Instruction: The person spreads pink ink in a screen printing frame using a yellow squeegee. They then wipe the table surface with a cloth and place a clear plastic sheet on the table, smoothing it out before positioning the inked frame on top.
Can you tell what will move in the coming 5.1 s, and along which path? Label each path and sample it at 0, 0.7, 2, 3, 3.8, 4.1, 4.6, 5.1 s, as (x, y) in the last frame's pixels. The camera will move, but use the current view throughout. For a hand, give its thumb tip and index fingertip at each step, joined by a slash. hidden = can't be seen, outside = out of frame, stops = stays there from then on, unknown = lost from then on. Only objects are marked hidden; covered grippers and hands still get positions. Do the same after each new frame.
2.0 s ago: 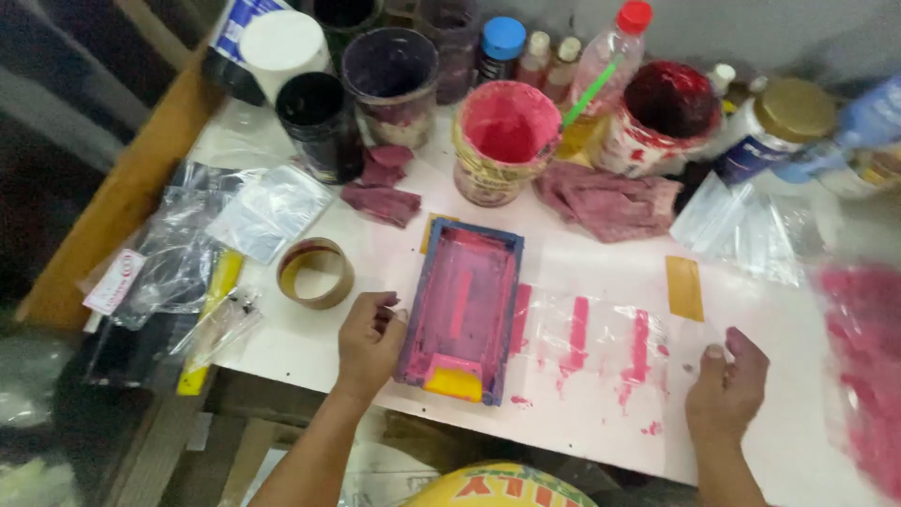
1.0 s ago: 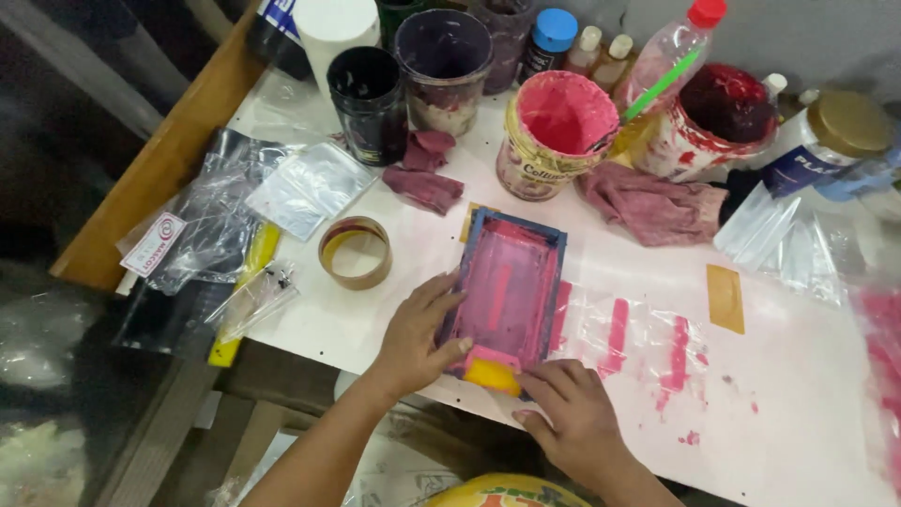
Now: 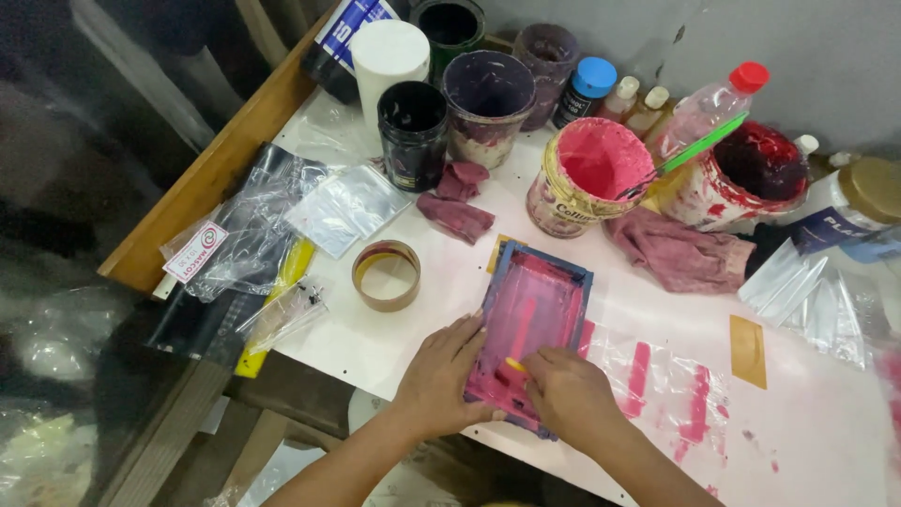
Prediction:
yellow squeegee: (514, 369) (533, 279) (500, 372) (537, 277) (498, 375) (538, 282) (509, 364) (524, 299)
left hand: (506, 415)/(488, 328) (500, 421)/(486, 329) (496, 415)/(488, 310) stops
right hand: (531, 383)/(530, 374) (551, 287)/(544, 285) (514, 374)/(517, 377) (550, 288)/(547, 285) (510, 380)/(512, 386) (548, 293)/(552, 290) (526, 376)/(521, 372) (538, 305)/(541, 308)

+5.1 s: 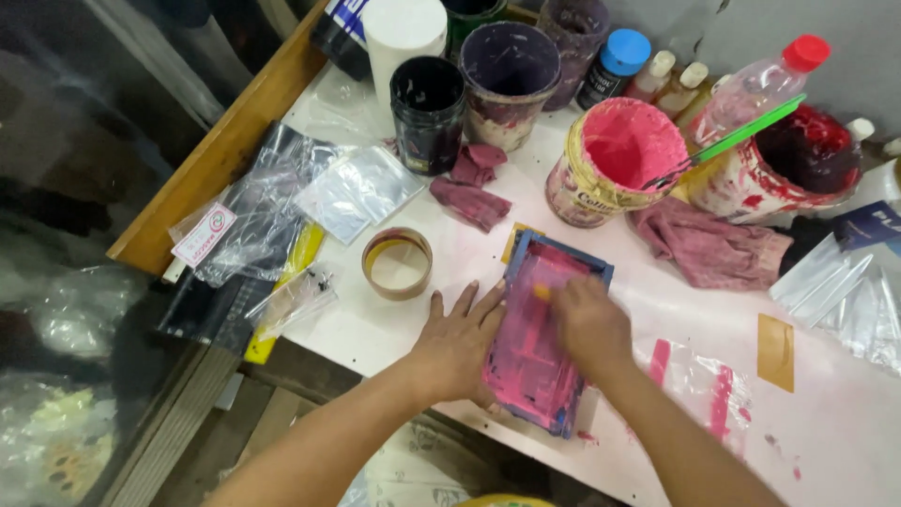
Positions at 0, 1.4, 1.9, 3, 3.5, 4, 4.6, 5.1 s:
yellow squeegee: (542, 294) (545, 304) (530, 336) (527, 354) (525, 350) (530, 351) (561, 311) (539, 344)
right hand: (556, 301)/(560, 304) (560, 312)/(559, 300) (550, 351)/(547, 348) (547, 365)/(543, 357) (539, 356)/(542, 361) (542, 358)/(543, 354) (575, 326)/(577, 313) (554, 364)/(554, 346)

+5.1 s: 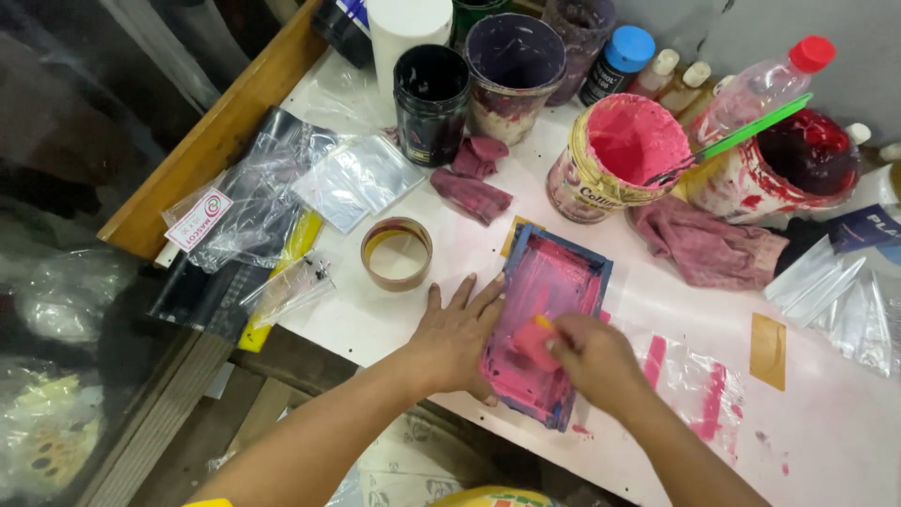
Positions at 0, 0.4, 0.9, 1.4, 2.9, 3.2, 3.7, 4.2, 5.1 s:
yellow squeegee: (538, 335) (519, 361) (533, 319) (567, 309) (518, 396) stops
left hand: (494, 408)/(502, 302) (493, 409)/(502, 296) (498, 400)/(501, 298) (498, 404)/(504, 300) (491, 327)/(468, 295) (497, 327)/(475, 315) (502, 321)/(483, 323) (498, 321)/(480, 323) (509, 322)/(485, 319)
right hand: (553, 355)/(552, 338) (535, 372)/(535, 369) (545, 325)/(544, 307) (579, 325)/(574, 319) (662, 413)/(667, 390) (714, 460)/(720, 441) (710, 459)/(712, 448) (715, 459)/(718, 441) (702, 456)/(709, 443)

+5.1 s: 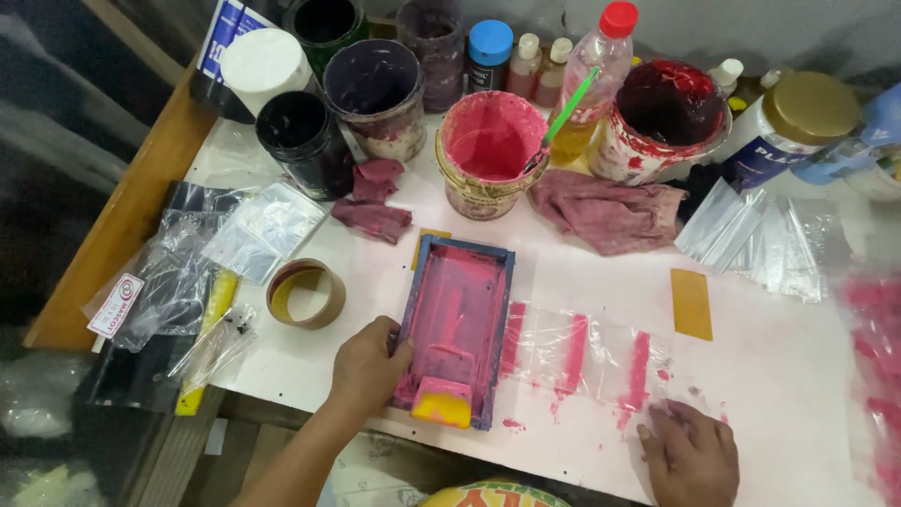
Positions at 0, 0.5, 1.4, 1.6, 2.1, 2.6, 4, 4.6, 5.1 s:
yellow squeegee: (442, 404) (442, 404) (442, 404) (442, 404) (442, 404) (439, 378) (377, 422) (279, 390) (279, 390)
left hand: (421, 338)/(404, 338) (413, 343)/(400, 342) (415, 342)/(402, 342) (415, 342)/(401, 341) (403, 368)/(399, 332) (423, 416)/(407, 348) (428, 421)/(409, 344) (411, 342)/(403, 334) (406, 339)/(403, 329)
right hand: (649, 424)/(654, 409) (652, 424)/(656, 408) (647, 430)/(653, 406) (642, 432)/(647, 417) (513, 439)/(515, 406) (463, 384)/(459, 374) (445, 407)/(442, 406) (687, 383)/(690, 361) (674, 368)/(671, 353)

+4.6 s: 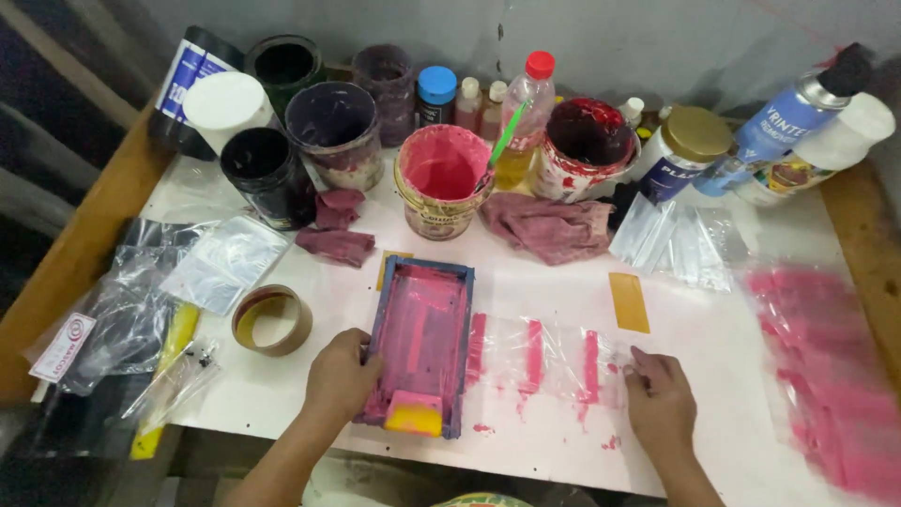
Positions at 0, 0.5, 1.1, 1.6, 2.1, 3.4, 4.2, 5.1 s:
blue screen printing frame with pink mesh: (418, 345) (422, 344) (299, 308) (260, 308) (270, 310) (286, 308) (277, 305) (277, 305)
left hand: (380, 353)/(372, 347) (374, 352)/(371, 344) (243, 324)/(244, 321) (204, 319)/(202, 320) (215, 323)/(208, 318) (229, 313)/(220, 302) (339, 290)/(328, 266) (409, 300)/(409, 307)
right hand: (632, 371)/(633, 351) (620, 360)/(618, 348) (622, 359)/(621, 347) (624, 356)/(627, 344) (625, 354)/(628, 343) (627, 357)/(630, 342) (634, 347)/(633, 328) (634, 354)/(627, 348)

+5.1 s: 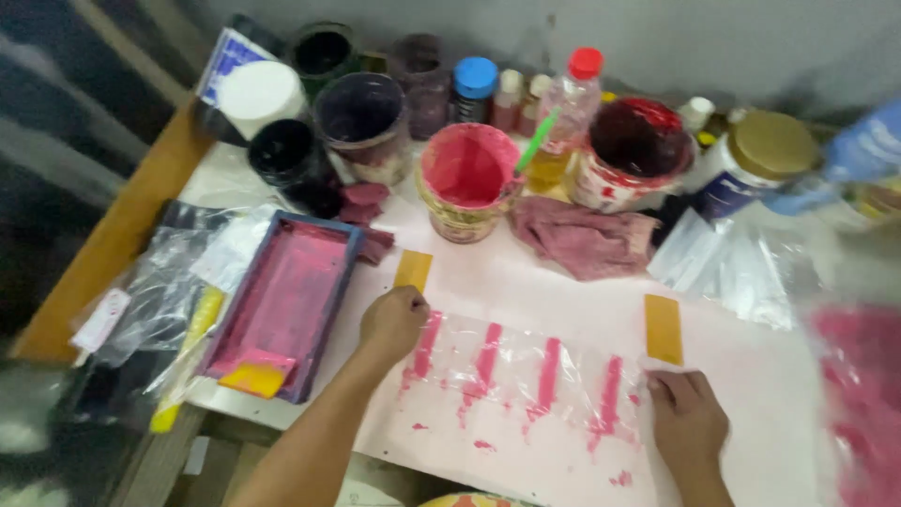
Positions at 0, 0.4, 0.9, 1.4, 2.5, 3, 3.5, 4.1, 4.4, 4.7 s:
clear plastic sheet with pink stripes: (518, 368) (519, 368) (520, 372) (525, 374) outside outside outside (885, 385) stops
left hand: (418, 307)/(419, 313) (417, 307)/(419, 318) (419, 320)/(422, 325) (414, 331)/(411, 345) (851, 315)/(846, 331) outside outside (733, 351)/(741, 329) (497, 346)/(493, 323) (397, 352)/(387, 327)
right hand: (658, 386)/(651, 378) (660, 382)/(656, 376) (640, 372)/(633, 356) (664, 386)/(656, 388) outside outside outside outside (787, 417)/(788, 434) (630, 398)/(629, 375)

